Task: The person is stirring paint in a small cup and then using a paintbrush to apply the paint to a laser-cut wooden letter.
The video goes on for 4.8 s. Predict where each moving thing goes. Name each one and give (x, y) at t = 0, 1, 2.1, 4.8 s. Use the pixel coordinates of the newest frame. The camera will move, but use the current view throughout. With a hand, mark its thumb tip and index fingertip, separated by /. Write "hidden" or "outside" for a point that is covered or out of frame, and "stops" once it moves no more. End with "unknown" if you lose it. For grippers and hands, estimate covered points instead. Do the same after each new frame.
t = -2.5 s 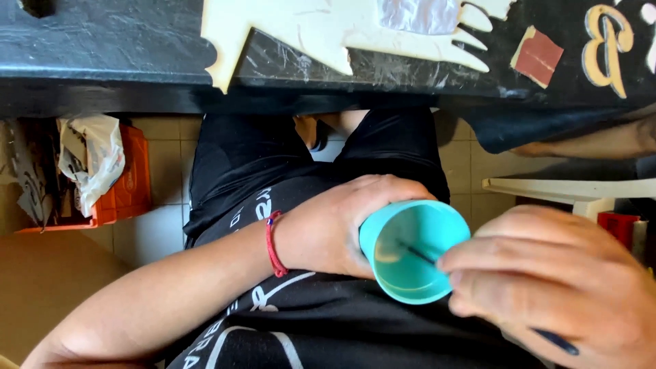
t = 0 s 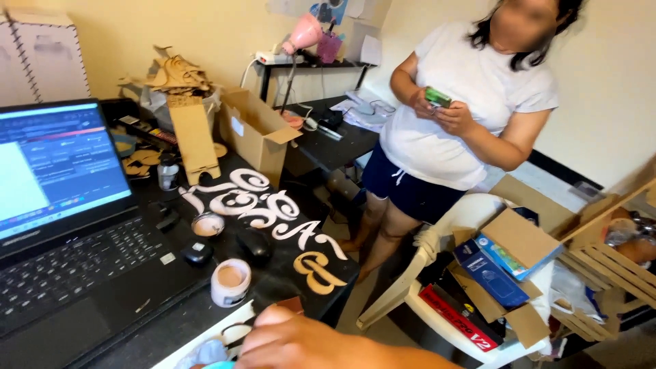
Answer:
teal plastic cup: (219, 366) outside outside outside
left hand: outside/(264, 355) outside outside outside

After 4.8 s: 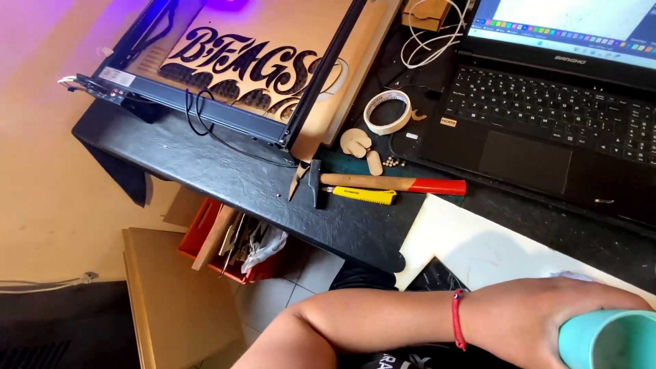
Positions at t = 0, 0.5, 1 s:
teal plastic cup: (609, 343) (620, 353) (634, 366)

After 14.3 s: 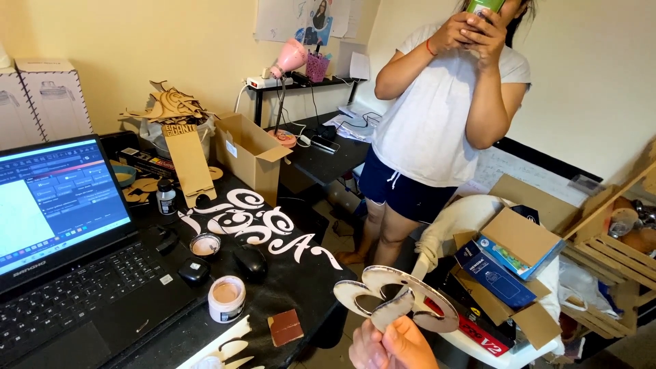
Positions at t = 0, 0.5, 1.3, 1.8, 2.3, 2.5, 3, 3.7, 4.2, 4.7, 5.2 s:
wooden script letter B: (396, 298) (334, 247) (302, 285) stops
right hand: (382, 326)/(380, 349) (357, 283)/(356, 291) outside/(280, 333) outside outside outside outside outside outside outside outside

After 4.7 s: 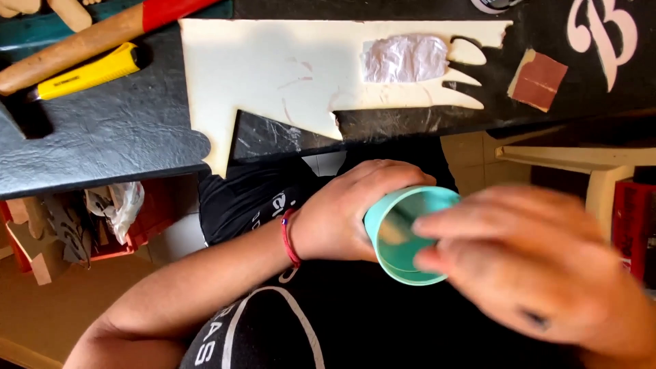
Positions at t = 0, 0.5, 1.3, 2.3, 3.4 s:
teal plastic cup: (412, 234) (408, 227) (411, 228) (512, 206) outside
thin black paintbrush: (469, 268) (508, 259) (507, 267) outside outside
left hand: (413, 264)/(424, 182) (404, 259)/(410, 175) (407, 257)/(413, 174) (510, 266)/(520, 151) outside
right hand: (419, 272)/(444, 263) (546, 299)/(523, 244) (545, 314)/(526, 258) outside outside

